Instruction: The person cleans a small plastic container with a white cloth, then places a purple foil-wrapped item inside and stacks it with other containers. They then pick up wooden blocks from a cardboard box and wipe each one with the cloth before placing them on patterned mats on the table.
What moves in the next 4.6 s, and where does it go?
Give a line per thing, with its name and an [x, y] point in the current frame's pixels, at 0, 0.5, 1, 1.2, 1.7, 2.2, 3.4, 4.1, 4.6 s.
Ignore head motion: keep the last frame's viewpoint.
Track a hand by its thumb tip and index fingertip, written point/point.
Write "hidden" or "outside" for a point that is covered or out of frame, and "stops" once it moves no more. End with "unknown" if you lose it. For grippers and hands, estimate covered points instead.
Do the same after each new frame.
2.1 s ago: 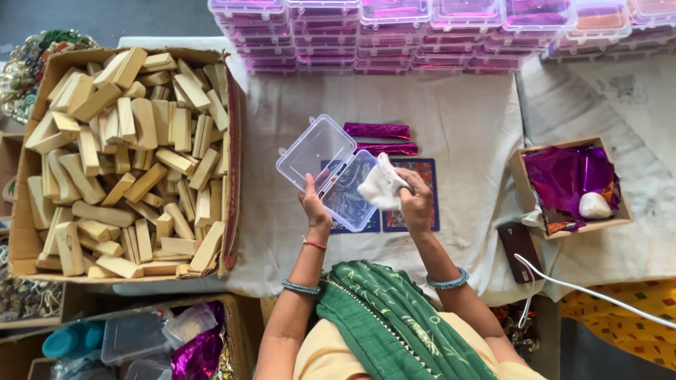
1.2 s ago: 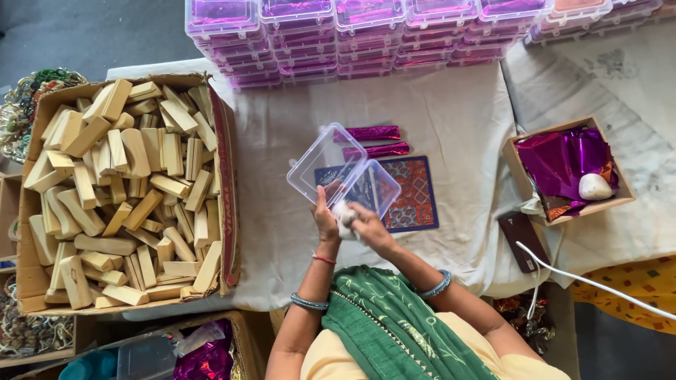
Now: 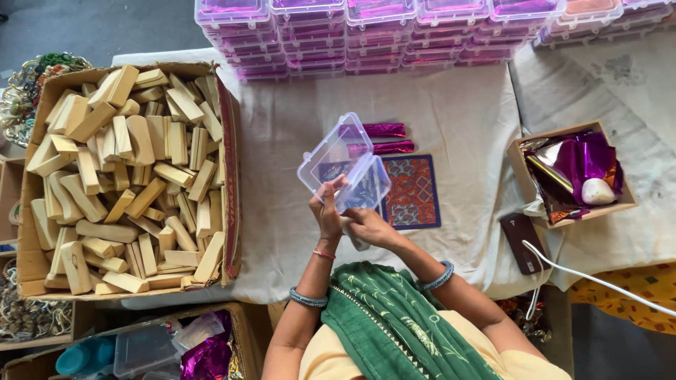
clear plastic hinged container: [345, 169] [318, 176] [322, 175] [323, 176] [351, 186] [374, 190] [331, 172] [349, 179] [371, 197]
white cloth: [357, 234] [395, 194] [367, 208] [366, 205] [383, 176] [358, 211] [359, 199] [393, 164] [445, 195]
left hand: [326, 183]/[341, 176] [285, 186]/[304, 176] [291, 189]/[309, 177] [290, 188]/[309, 178] [311, 183]/[331, 181] [338, 179]/[354, 173] [328, 190]/[327, 178] [336, 198]/[346, 186] [341, 195]/[358, 183]
right hand: [352, 222]/[342, 213] [414, 194]/[408, 182] [377, 221]/[373, 210] [371, 220]/[368, 203] [409, 174]/[404, 165] [367, 201]/[350, 199] [364, 218]/[352, 203] [390, 184]/[387, 164] [463, 193]/[464, 187]

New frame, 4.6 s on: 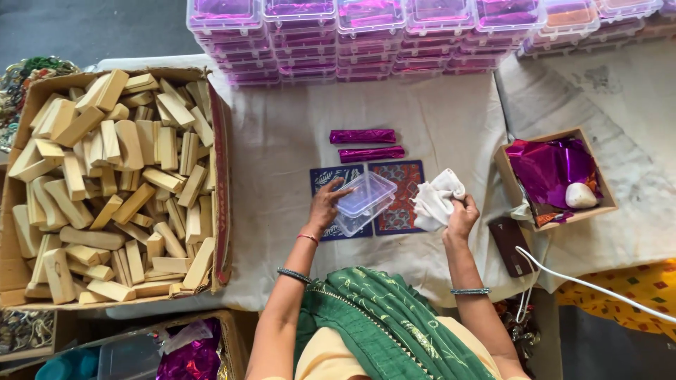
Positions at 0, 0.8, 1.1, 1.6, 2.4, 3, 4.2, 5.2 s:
clear plastic hinged container: [364, 202] [364, 204] [360, 206] [361, 206] [359, 204] [353, 189] [365, 209] [355, 210]
white cloth: [436, 199] [347, 198] [353, 192] [364, 216] [378, 212] [400, 199] [375, 176] [452, 188]
left hand: [335, 201]/[351, 188] [348, 234]/[326, 203] [349, 235]/[325, 201] [350, 232]/[326, 200] [350, 230]/[325, 198] [319, 182]/[328, 187] [329, 194]/[352, 184] [311, 187]/[335, 185]
right hand: [454, 198]/[454, 192] [344, 221]/[340, 201] [350, 206]/[345, 192] [364, 225]/[357, 216] [377, 221]/[370, 210] [404, 202]/[404, 190] [376, 186]/[374, 171] [406, 200]/[420, 181]

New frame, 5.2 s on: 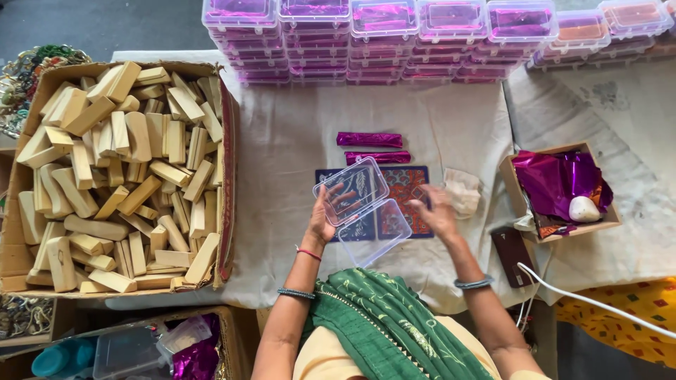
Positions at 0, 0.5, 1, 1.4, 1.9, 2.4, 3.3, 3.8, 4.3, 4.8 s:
clear plastic hinged container: [362, 211] [362, 216] [355, 207] [359, 208] [359, 211] [361, 210] [358, 196] [365, 198] stops
purple foil-wrapped stick: [378, 157] [378, 157] [378, 157] [378, 157] [374, 161] [397, 156] [361, 201] [366, 198] stops
left hand: [320, 185]/[343, 185] [344, 206]/[341, 193] [337, 218]/[319, 206] [338, 226]/[332, 226] [335, 227]/[330, 227] [337, 217]/[333, 221] [350, 215]/[346, 194] [349, 212]/[345, 198] [346, 210]/[343, 198] [337, 208]/[337, 193]
right hand: [413, 203]/[428, 185] [375, 201]/[386, 203] [384, 191]/[389, 188] [386, 160]/[385, 152] [382, 165]/[384, 156] [403, 169]/[406, 159] [368, 206]/[364, 195] [371, 201]/[367, 189] [385, 196]/[383, 190] [382, 202]/[382, 193]

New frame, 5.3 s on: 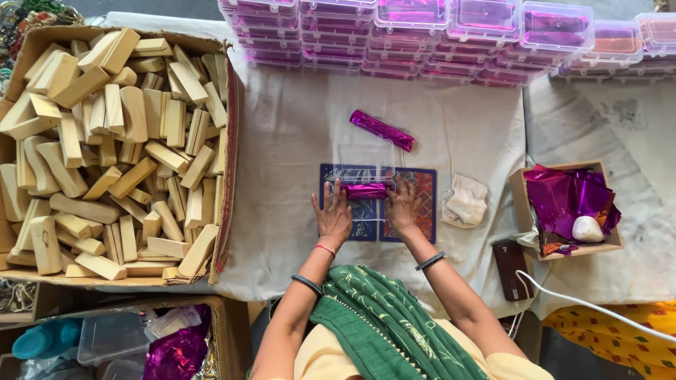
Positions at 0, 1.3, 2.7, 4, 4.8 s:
purple foil-wrapped stick: [382, 130] [382, 111] [363, 220] [367, 218] [368, 217]
left hand: [350, 207]/[343, 187] [354, 214]/[337, 185] [346, 225]/[338, 204] [351, 230]/[340, 210] [352, 215]/[344, 202]
right hand: [387, 201]/[386, 191] [389, 132]/[394, 121] [375, 210]/[372, 199] [390, 219]/[391, 216] [390, 211]/[390, 201]

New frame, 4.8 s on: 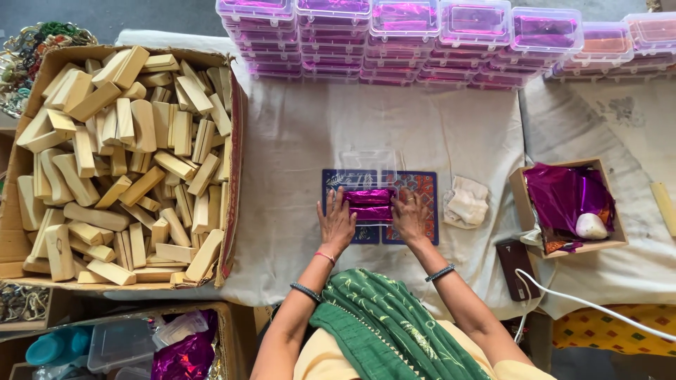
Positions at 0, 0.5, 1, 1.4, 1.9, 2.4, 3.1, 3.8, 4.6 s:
clear plastic hinged container: [370, 191] [370, 191] [371, 194] [369, 192] [368, 199] [368, 203] [367, 203] [357, 200] [361, 197]
left hand: [355, 214]/[346, 201] [352, 213]/[342, 195] [342, 218]/[337, 207] [350, 205]/[336, 197] [337, 204]/[335, 200] [326, 203]/[332, 208] [342, 213]/[337, 214] [335, 213]/[331, 215] [336, 209]/[333, 208]
right hand: [392, 209]/[392, 199] [390, 207]/[392, 196] [398, 172]/[402, 167] [408, 170]/[400, 169] [403, 184]/[401, 175] [390, 217]/[397, 195] [393, 216]/[397, 208] [386, 213]/[389, 206] [386, 211]/[389, 202]

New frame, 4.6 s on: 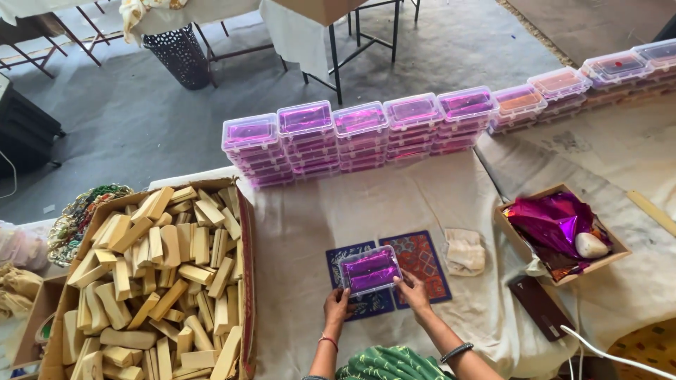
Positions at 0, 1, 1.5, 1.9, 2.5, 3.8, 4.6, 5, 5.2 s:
clear plastic hinged container: [371, 271] [375, 120] [360, 110] [355, 110] stops
white cloth: [465, 252] [465, 252] [465, 252] [465, 252] [465, 252] [441, 272] [433, 267] stops
purple foil-wrapped stick: [369, 264] [376, 113] [358, 105] [354, 105] stops
purple foil-wrapped stick: [373, 280] [376, 127] [363, 115] [357, 115] stops
left hand: [348, 287]/[347, 288] [331, 281]/[344, 286] [336, 287]/[348, 295] [336, 288]/[348, 297] [333, 285]/[345, 290] [338, 321]/[339, 318] outside/[159, 370] [173, 306]/[177, 302] [168, 298]/[168, 294]
right hand: [395, 278]/[396, 269] [404, 131]/[406, 130] [387, 113]/[390, 114] [382, 113]/[385, 115] [428, 231]/[433, 221] [437, 289]/[443, 272] [430, 282]/[437, 272] stops

